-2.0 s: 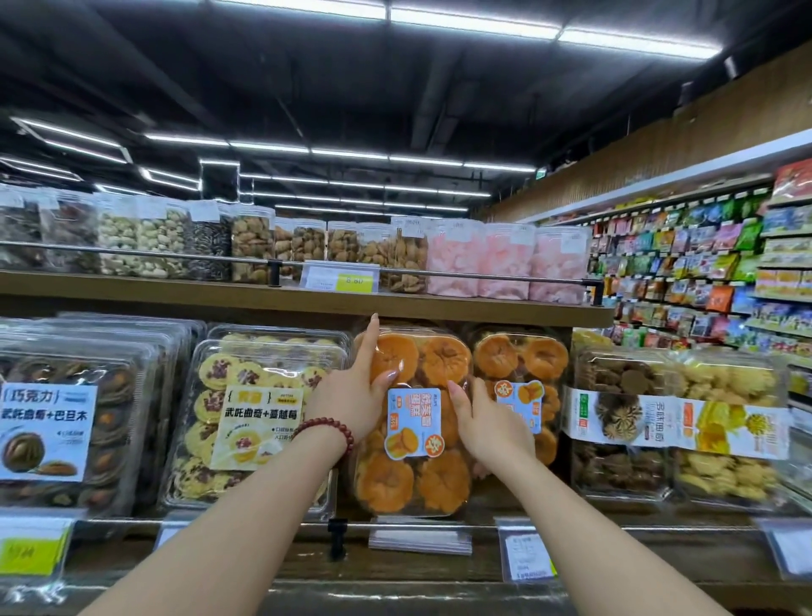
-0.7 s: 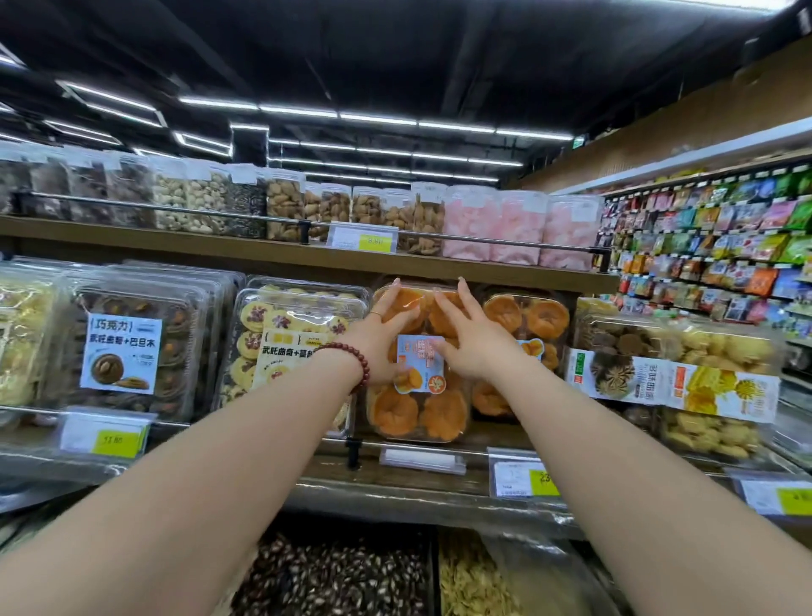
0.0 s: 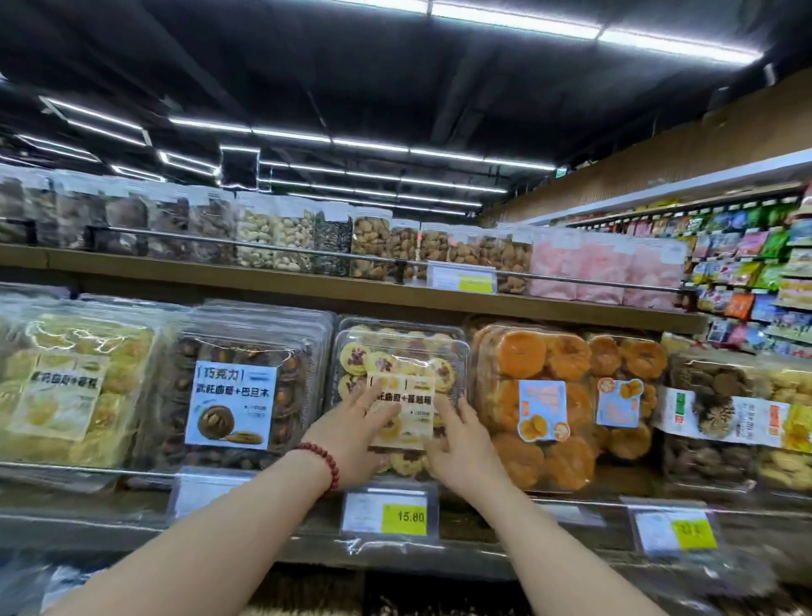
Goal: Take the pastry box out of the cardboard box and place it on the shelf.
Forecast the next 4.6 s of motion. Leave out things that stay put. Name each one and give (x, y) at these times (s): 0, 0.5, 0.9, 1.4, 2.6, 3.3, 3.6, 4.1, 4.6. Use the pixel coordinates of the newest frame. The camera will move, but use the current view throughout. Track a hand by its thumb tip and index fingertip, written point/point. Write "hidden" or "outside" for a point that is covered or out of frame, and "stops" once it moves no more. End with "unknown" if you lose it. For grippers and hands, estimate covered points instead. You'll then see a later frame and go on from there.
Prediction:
left hand: (391, 450)/(402, 395) (352, 449)/(394, 399) (346, 452)/(394, 401) (228, 415)/(193, 331) (207, 449)/(224, 350) (162, 401)/(182, 347) (64, 380)/(79, 367) unknown
right hand: (425, 433)/(432, 393) (392, 449)/(383, 389) (385, 443)/(383, 394) (280, 387)/(335, 369) (223, 436)/(250, 345) (253, 410)/(289, 365) (248, 398)/(290, 382) outside unknown

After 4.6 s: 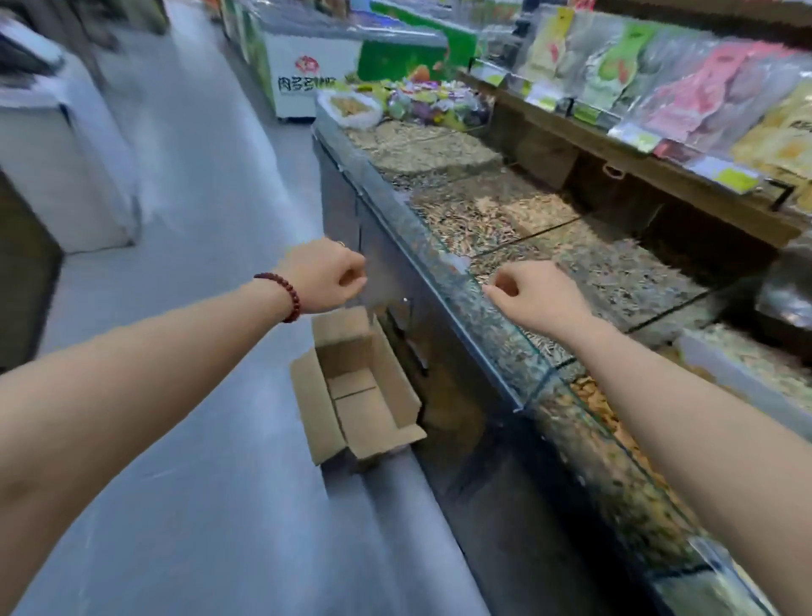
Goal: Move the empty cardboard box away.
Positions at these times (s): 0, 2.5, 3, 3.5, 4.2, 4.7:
open brown cardboard box: (357, 391) (346, 353) (305, 301) (224, 199) (145, 101) (80, 115)
left hand: (363, 274)/(344, 284) (317, 327)/(319, 329) (269, 285)/(268, 287) (153, 180)/(164, 186) (33, 76)/(44, 79) outside
right hand: (486, 283)/(497, 291) (369, 430)/(371, 433) (343, 368)/(341, 358) (302, 214)/(299, 211) (207, 58)/(207, 58) (125, 68)/(124, 62)

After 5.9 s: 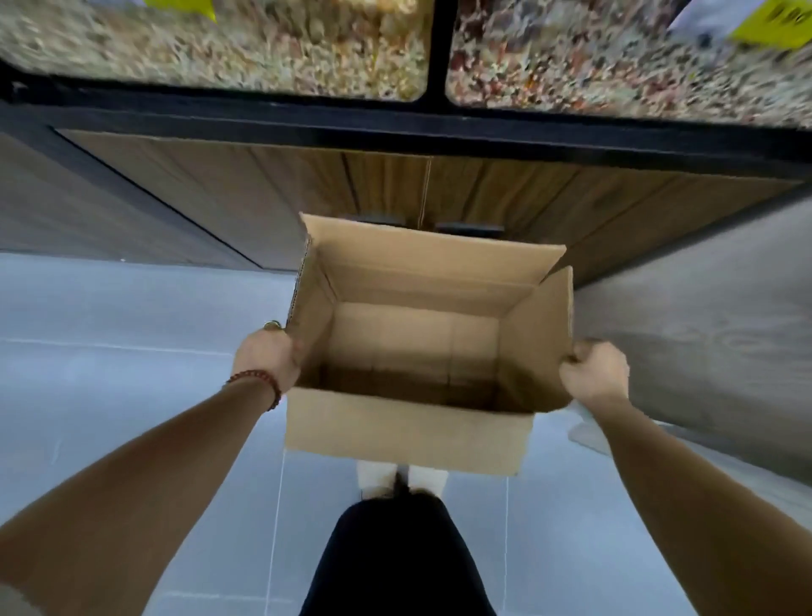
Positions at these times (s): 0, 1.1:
left hand: (285, 350)/(287, 346) (308, 354)/(314, 354)
right hand: (573, 368)/(572, 374) (524, 350)/(525, 351)

